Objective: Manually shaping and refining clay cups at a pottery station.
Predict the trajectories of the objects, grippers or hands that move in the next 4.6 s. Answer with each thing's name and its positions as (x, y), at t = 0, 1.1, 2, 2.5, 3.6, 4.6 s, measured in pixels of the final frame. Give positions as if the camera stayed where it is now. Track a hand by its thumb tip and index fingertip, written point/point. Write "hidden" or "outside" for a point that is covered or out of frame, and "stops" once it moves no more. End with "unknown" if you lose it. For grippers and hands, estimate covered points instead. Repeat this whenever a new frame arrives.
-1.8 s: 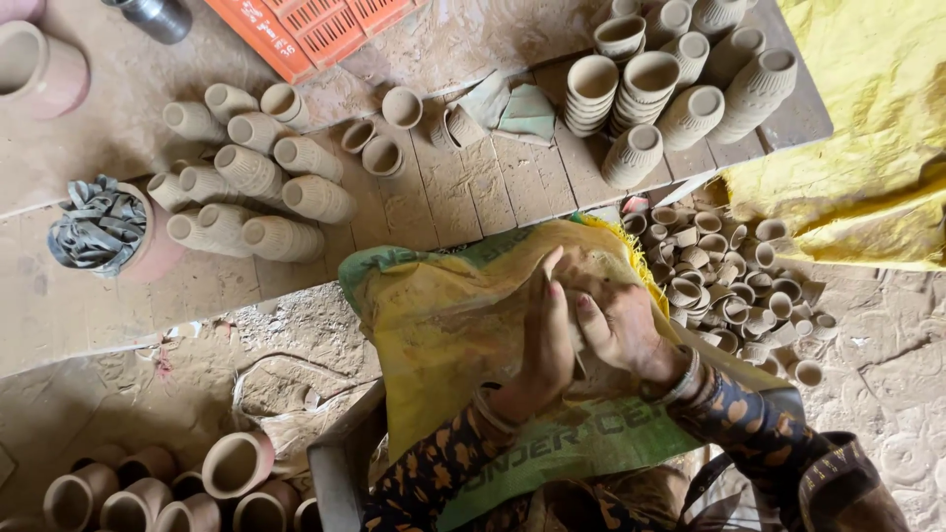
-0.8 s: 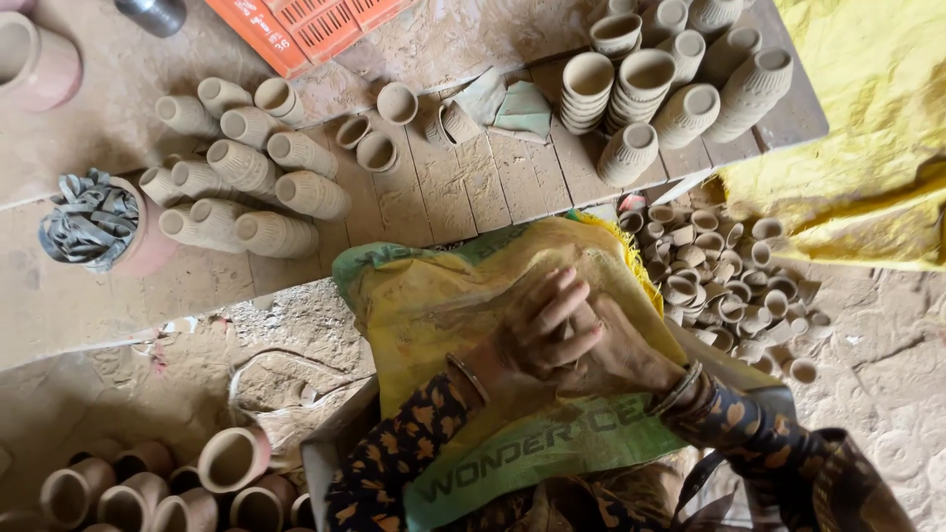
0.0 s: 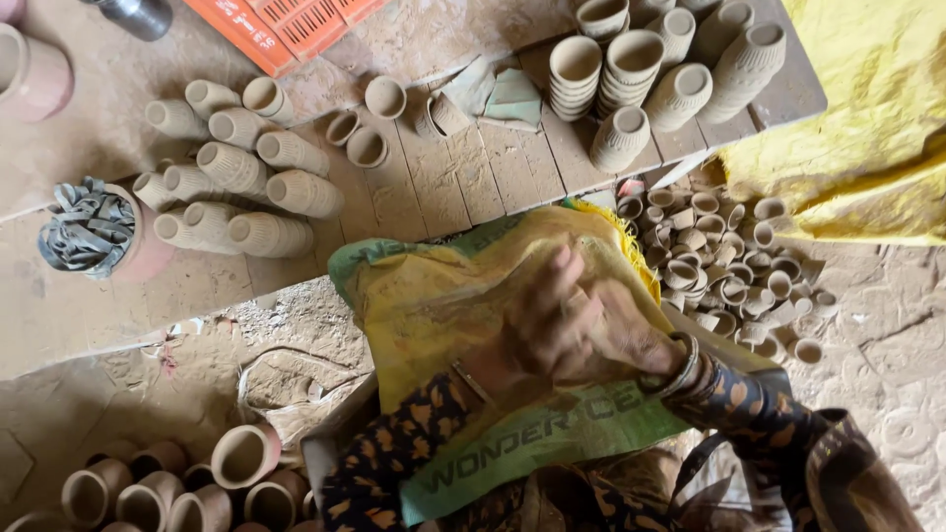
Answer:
small ribbed clay cup: hidden (579, 290) (600, 246) (609, 277) (587, 289) (592, 297)
dusty sandpaper piece: hidden (539, 303) (515, 301) (554, 254) (532, 266) hidden
left hand: (581, 352)/(591, 300) (565, 269)/(569, 267) (484, 264)/(504, 243) (613, 314)/(602, 281) (580, 317)/(583, 300) (595, 313)/(598, 284)
right hand: (571, 294)/(575, 300) (592, 272)/(576, 283) (620, 222)/(570, 245) (614, 257)/(596, 249) (577, 281)/(570, 266) (591, 270)/(578, 265)

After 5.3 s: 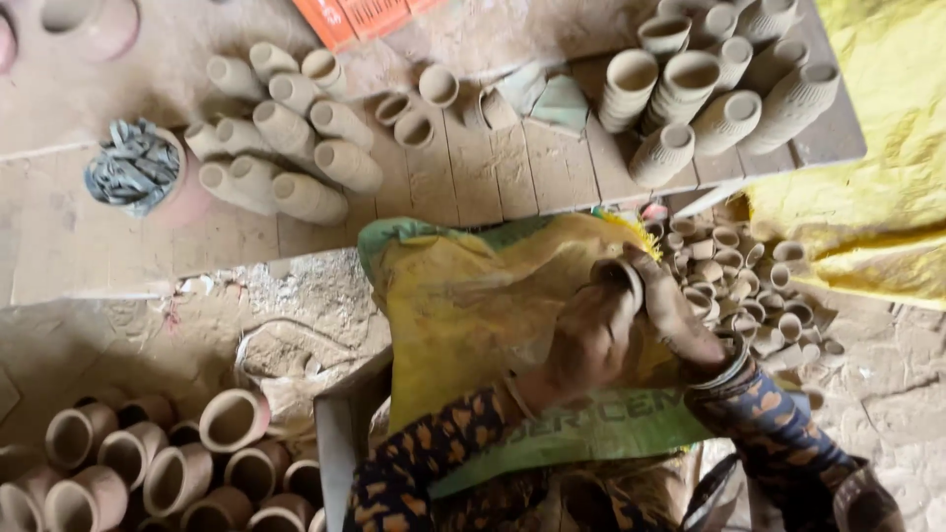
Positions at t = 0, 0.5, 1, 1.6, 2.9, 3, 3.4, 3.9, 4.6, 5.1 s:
small ribbed clay cup: (616, 287) (622, 290) (624, 291) (606, 302) (590, 296) (568, 324) (659, 304) (645, 315) (657, 301) (623, 299)
dusty sandpaper piece: hidden (561, 250) (611, 320) (557, 258) (502, 281) (535, 268) (489, 303) (528, 328) (550, 337) (571, 342)
left hand: (626, 315)/(630, 290) (593, 304)/(600, 289) (626, 331)/(633, 306) (577, 323)/(601, 307) (495, 290)/(501, 253) (511, 292)/(516, 253) (475, 314)/(476, 277) (514, 334)/(511, 293) (554, 361)/(538, 318) (565, 347)/(558, 302)
right hand: (638, 247)/(608, 268) (632, 257)/(606, 271) (627, 270)/(625, 262) (616, 262)/(590, 287) (594, 306)/(587, 292) (575, 329)/(559, 328) (693, 261)/(626, 286) (673, 271)/(630, 279) (690, 267)/(646, 271) (674, 282)/(618, 266)

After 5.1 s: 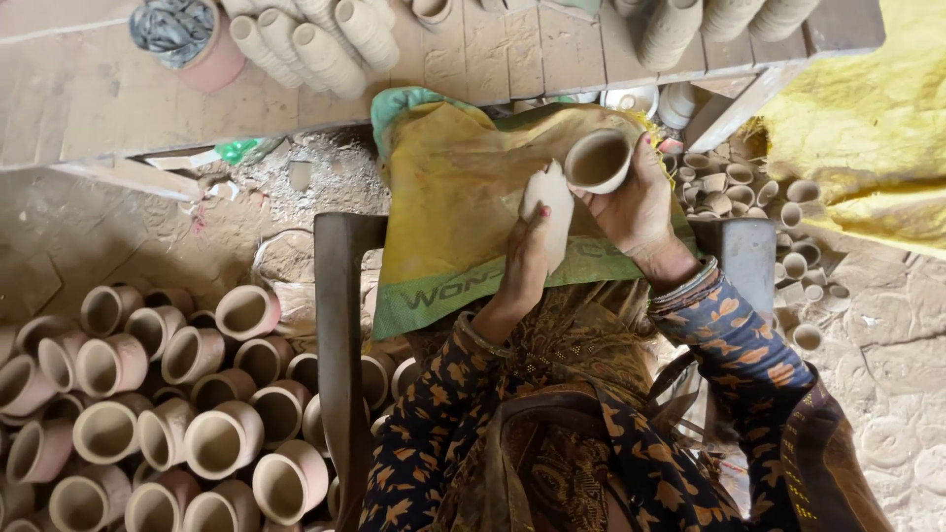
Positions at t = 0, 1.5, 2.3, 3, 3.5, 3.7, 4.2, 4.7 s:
small ribbed clay cup: (599, 161) (536, 218) (535, 193) (547, 211) (577, 188) (576, 185) (543, 193) (552, 192)
dusty sandpaper piece: (550, 211) (519, 162) (501, 205) (500, 188) (503, 197) (515, 195) (510, 192) (524, 205)
left hand: (542, 207)/(542, 179) (489, 175)/(516, 135) (473, 186)/(508, 155) (467, 174)/(493, 150) (477, 191)/(493, 153) (494, 202)/(513, 160) (495, 192)/(508, 154) (524, 211)/(507, 157)
right hand: (645, 136)/(596, 130) (536, 257)/(547, 188) (527, 239)/(542, 172) (577, 196)/(544, 181) (609, 154)/(550, 168) (611, 155)/(551, 167) (575, 195)/(554, 180) (559, 224)/(553, 212)

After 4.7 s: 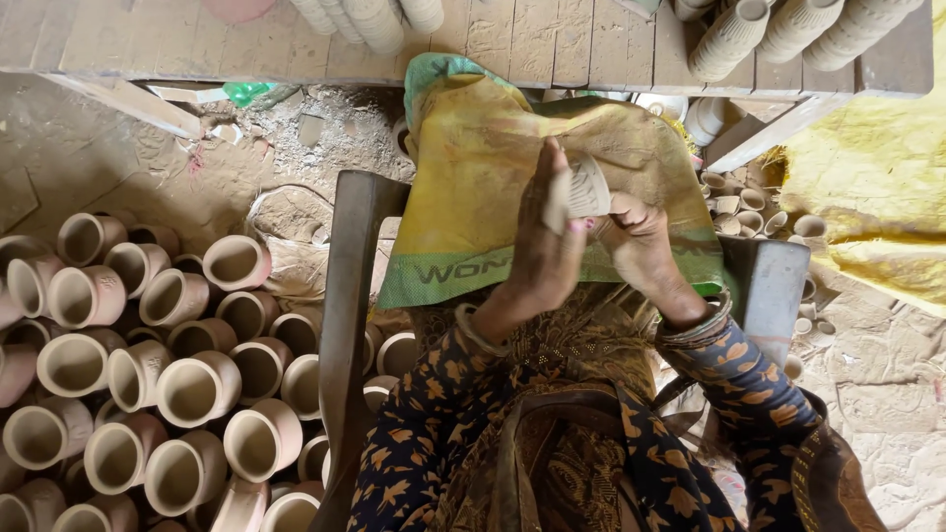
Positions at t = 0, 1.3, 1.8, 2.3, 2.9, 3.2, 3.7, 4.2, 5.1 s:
small ribbed clay cup: (585, 189) (642, 226) hidden hidden hidden hidden hidden (667, 221) (668, 233)
dusty sandpaper piece: (557, 198) (561, 190) (648, 190) (672, 227) (686, 253) (670, 214) (677, 189) (590, 161) (641, 277)
left hand: (558, 204)/(546, 146) (540, 193)/(559, 148) (670, 210)/(675, 150) (666, 214)/(678, 158) (681, 221)/(674, 174) (672, 213)/(678, 155) (684, 181)/(667, 136) (530, 165)/(592, 121) (655, 257)/(656, 234)
right hand: (587, 224)/(583, 210) (679, 184)/(661, 200) (664, 204)/(648, 216) (674, 202)/(648, 189) (693, 211)/(691, 171) (680, 199)/(688, 173) (690, 185)/(666, 163) (704, 178)/(668, 171) (737, 198)/(697, 212)

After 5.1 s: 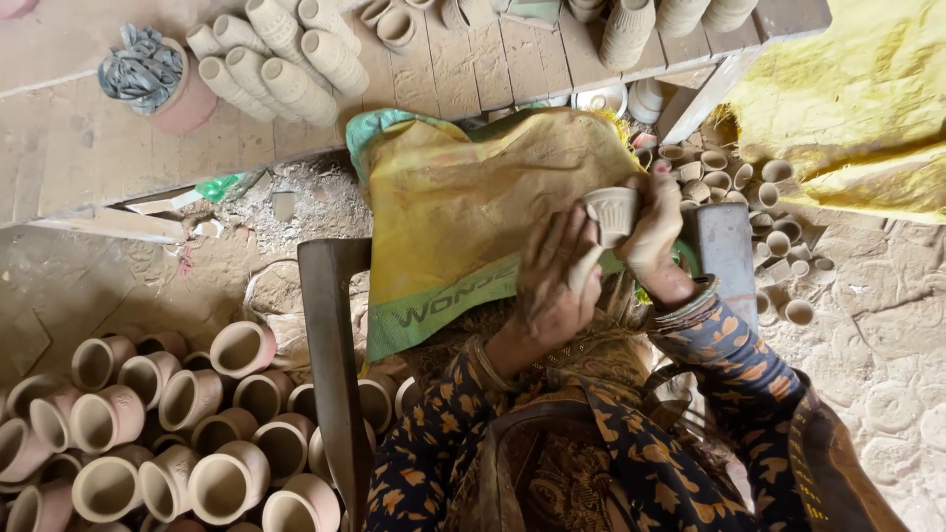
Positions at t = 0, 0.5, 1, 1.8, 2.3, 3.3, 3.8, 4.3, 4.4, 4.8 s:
small ribbed clay cup: (612, 214) (552, 222) (560, 216) (531, 214) (537, 228) (542, 214) (534, 227) (522, 234) (524, 227) (537, 214)
dusty sandpaper piece: (585, 266) (526, 206) (542, 233) (491, 201) (509, 198) (516, 204) (501, 193) (495, 209) (491, 205) (499, 206)
left hand: (593, 243)/(589, 222) (518, 215)/(529, 184) (542, 231)/(533, 196) (480, 211)/(494, 173) (505, 202)/(501, 158) (515, 211)/(500, 166) (512, 200)/(496, 151) (477, 196)/(501, 163) (472, 195)/(494, 157) (497, 224)/(486, 171)
right hand: (666, 165)/(633, 187) (576, 209)/(572, 212) (550, 232)/(541, 215) (542, 245)/(534, 222) (540, 247)/(520, 238) (535, 242)/(524, 236) (533, 253)/(525, 246) (527, 265)/(519, 243) (532, 262)/(525, 238) (543, 250)/(539, 230)

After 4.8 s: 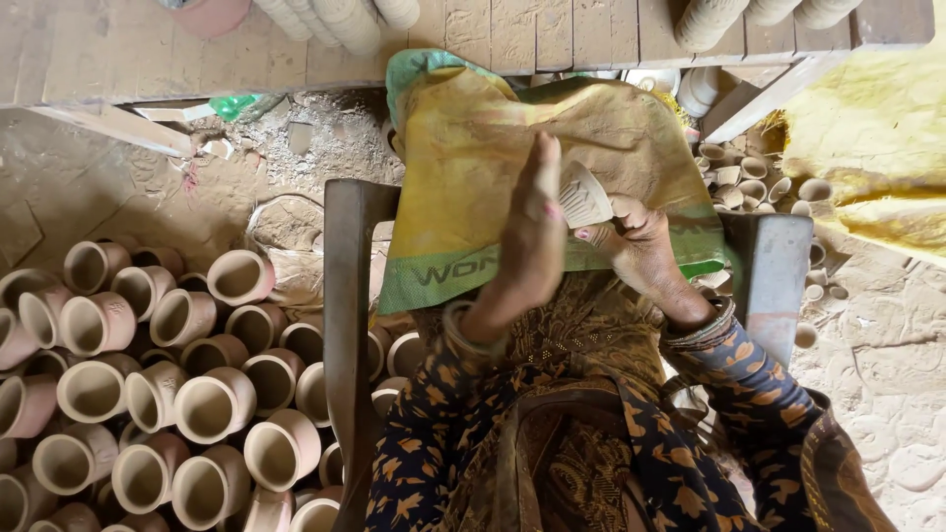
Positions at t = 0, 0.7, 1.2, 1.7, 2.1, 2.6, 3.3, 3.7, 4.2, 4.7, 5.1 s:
small ribbed clay cup: (582, 197) (573, 217) (588, 210) (632, 218) (652, 216) (644, 197) (595, 183) (600, 183) (593, 196) (598, 193) (600, 208)
dusty sandpaper piece: (551, 180) (549, 150) (526, 209) (584, 221) (639, 194) (560, 198) (571, 229) (580, 221) (564, 198) (589, 230) (594, 242)
left hand: (547, 198)/(543, 141) (568, 173)/(556, 120) (513, 156)/(515, 123) (598, 225)/(581, 143) (652, 198)/(658, 136) (543, 173)/(553, 137) (577, 222)/(572, 174) (585, 212)/(585, 179) (576, 202)/(581, 168) (591, 216)/(593, 188) (595, 227)/(601, 204)
right hand: (581, 234)/(581, 213) (568, 244)/(565, 244) (618, 201)/(602, 190) (662, 172)/(642, 186) (670, 209)/(655, 189) (696, 153)/(643, 150) (588, 216)/(586, 197) stops

